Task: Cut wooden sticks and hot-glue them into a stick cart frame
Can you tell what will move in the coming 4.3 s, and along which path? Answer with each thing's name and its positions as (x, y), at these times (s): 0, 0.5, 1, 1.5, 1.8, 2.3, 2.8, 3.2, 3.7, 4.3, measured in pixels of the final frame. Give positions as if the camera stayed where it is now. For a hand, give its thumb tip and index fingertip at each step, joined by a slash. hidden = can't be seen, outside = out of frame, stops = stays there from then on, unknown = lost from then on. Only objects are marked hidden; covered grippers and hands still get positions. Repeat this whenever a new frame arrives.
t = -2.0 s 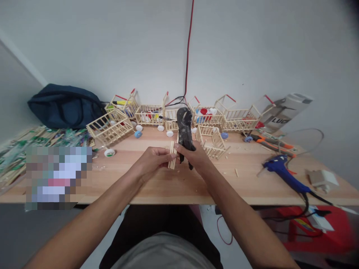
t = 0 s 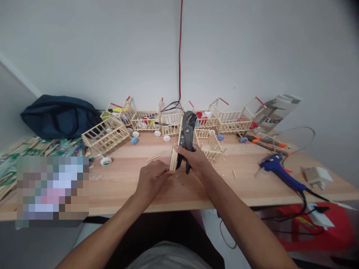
black cutting pliers: (187, 136) (187, 136) (184, 136) (180, 144) (186, 167) (179, 167) (178, 167) (176, 167) (172, 165) (170, 168)
bundle of short wooden sticks: (174, 160) (174, 161) (170, 157) (153, 159) (152, 163) (157, 168) (157, 169) (159, 170) (157, 168) (156, 171)
thin wooden stick: (179, 140) (179, 141) (176, 142) (161, 147) (164, 141) (169, 146) (169, 148) (170, 150) (168, 150) (164, 153)
left hand: (174, 170)/(172, 176) (175, 173)/(175, 177) (174, 161)/(177, 167) (160, 163)/(161, 174) (156, 170)/(158, 181) (161, 176)/(164, 186) (162, 176)/(164, 184) (156, 177)/(159, 185) (153, 175)/(155, 185) (151, 178)/(152, 188)
right hand: (174, 146)/(179, 153) (174, 147)/(179, 155) (171, 147)/(176, 156) (175, 158)/(182, 167) (189, 171)/(188, 182) (179, 170)/(180, 183) (177, 172)/(184, 186) (173, 173)/(186, 187) (170, 171)/(185, 181) (170, 174)/(183, 182)

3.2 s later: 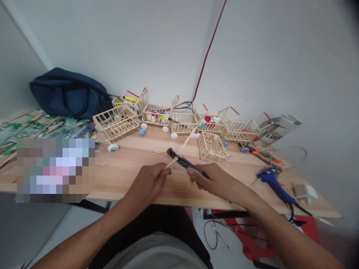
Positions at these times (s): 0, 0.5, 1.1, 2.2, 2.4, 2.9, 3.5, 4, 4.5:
black cutting pliers: (187, 164) (182, 162) (177, 164) (177, 164) (177, 164) (189, 157) (162, 144) (174, 140) (173, 139)
bundle of short wooden sticks: (170, 164) (167, 163) (164, 165) (165, 164) (166, 164) (143, 141) (130, 138) (156, 145) (164, 147)
thin wooden stick: (183, 147) (179, 146) (174, 149) (175, 148) (175, 149) (164, 145) (166, 147) stops
left hand: (167, 171)/(168, 179) (163, 168)/(163, 178) (159, 171)/(158, 180) (159, 172)/(159, 177) (159, 172)/(159, 177) (148, 147)/(149, 154) (138, 139)/(138, 140) (161, 147)/(163, 151) (173, 150)/(171, 154)
right hand: (187, 169)/(194, 184) (181, 167)/(191, 179) (177, 170)/(187, 180) (178, 170)/(187, 176) (179, 170)/(187, 176) (189, 164)/(195, 169) (177, 143)/(173, 143) (172, 154)/(171, 156) (170, 152)/(171, 153)

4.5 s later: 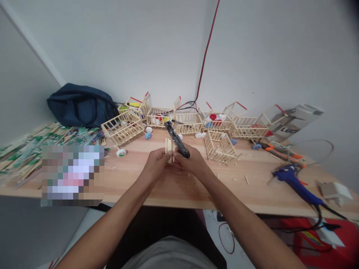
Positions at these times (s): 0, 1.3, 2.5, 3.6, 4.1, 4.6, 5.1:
black cutting pliers: (178, 140) (186, 139) (193, 140) (199, 158) (195, 162) (190, 160) (191, 161)
bundle of short wooden sticks: (169, 149) (174, 154) (178, 157) (172, 151) (171, 153) (176, 159) (178, 160)
thin wooden stick: (173, 150) (179, 150) (185, 150) (176, 147) (176, 147) (180, 157) (181, 159)
left hand: (177, 151)/(177, 156) (185, 157)/(184, 164) (187, 160)/(186, 167) (171, 158)/(171, 168) (164, 162)/(168, 164) (165, 166)/(168, 165) (163, 167)/(166, 166)
right hand: (175, 153)/(177, 155) (177, 151)/(181, 156) (180, 151)/(182, 158) (199, 165)/(204, 179) (192, 165)/(193, 176) (189, 166)/(195, 179) (189, 167)/(199, 180)

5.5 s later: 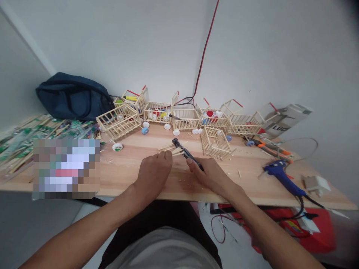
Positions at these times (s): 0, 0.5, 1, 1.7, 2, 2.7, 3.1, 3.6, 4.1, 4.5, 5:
black cutting pliers: (188, 155) (189, 153) (186, 149) (184, 148) (183, 148) (177, 145) (171, 146) (174, 150) (162, 144) stops
bundle of short wooden sticks: (176, 154) (178, 151) (174, 148) (172, 147) (172, 146) (164, 144) (157, 147) (160, 148) (147, 143) stops
thin wooden stick: (180, 152) (182, 150) (179, 142) (177, 142) (177, 142) (168, 140) (161, 142) (165, 143) (152, 139) stops
left hand: (160, 160)/(165, 162) (162, 157)/(166, 160) (162, 154)/(165, 155) (160, 155)/(164, 155) (161, 155)/(164, 157) (153, 152)/(158, 155) (149, 155)/(152, 158) (150, 156)/(155, 158) (142, 154)/(146, 154) (143, 154)/(148, 157) (144, 153)/(147, 158)
right hand: (187, 159)/(193, 173) (186, 163)/(195, 171) (185, 156)/(191, 163) (182, 154)/(190, 160) (182, 154)/(190, 161) (176, 151)/(185, 156) (169, 154)/(183, 157) (177, 160)/(182, 164) (165, 151)/(173, 155) (168, 151)/(175, 154) (168, 150)/(174, 153)

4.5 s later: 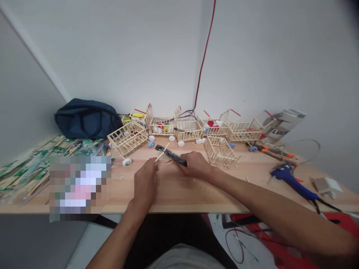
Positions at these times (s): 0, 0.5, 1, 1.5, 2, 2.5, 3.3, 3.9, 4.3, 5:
black cutting pliers: (172, 155) (172, 156) (171, 155) (172, 155) (182, 146) (193, 140) (199, 137) (198, 138) (197, 140) (195, 142)
bundle of short wooden sticks: (159, 157) (158, 158) (157, 157) (158, 158) (159, 159) (164, 154) (173, 159) stops
left hand: (154, 167)/(158, 170) (155, 166)/(157, 171) (156, 164)/(158, 171) (156, 164)/(159, 170) (163, 162)/(163, 169) (166, 157)/(164, 163) (163, 152)/(167, 151) (166, 149)/(168, 148) (126, 146)/(129, 143) (57, 169)/(53, 171)
right hand: (176, 162)/(183, 165) (177, 161)/(182, 164) (171, 162)/(182, 165) (172, 162)/(183, 166) (181, 154)/(189, 163) (187, 146)/(189, 157) (193, 142)/(191, 152) (192, 144)/(190, 154) (191, 145)/(189, 155) (189, 147)/(188, 157)

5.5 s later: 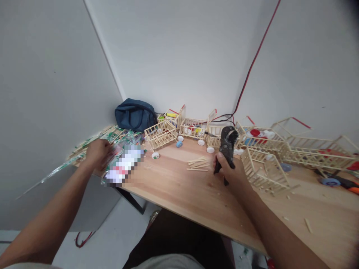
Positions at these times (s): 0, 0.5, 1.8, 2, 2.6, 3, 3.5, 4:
black cutting pliers: (227, 150) (234, 147) (240, 146) (238, 146) (240, 145) (214, 154) (243, 142) (245, 141)
long wooden stick: hidden (119, 120) (197, 144) (197, 144) (197, 149) (203, 163) (224, 141) (227, 146)
left hand: (111, 148)/(110, 150) (124, 137)/(124, 139) (180, 140)/(180, 139) (182, 141)/(181, 141) (183, 141)/(181, 142) (195, 148)/(194, 150) (195, 169)/(195, 172) (195, 164)/(196, 167)
right hand: (217, 154)/(215, 165) (220, 152)/(219, 162) (225, 148)/(223, 151) (226, 148)/(221, 151) (224, 153)/(220, 154) (206, 167)/(209, 173) (226, 149)/(224, 153) (226, 148)/(226, 152)

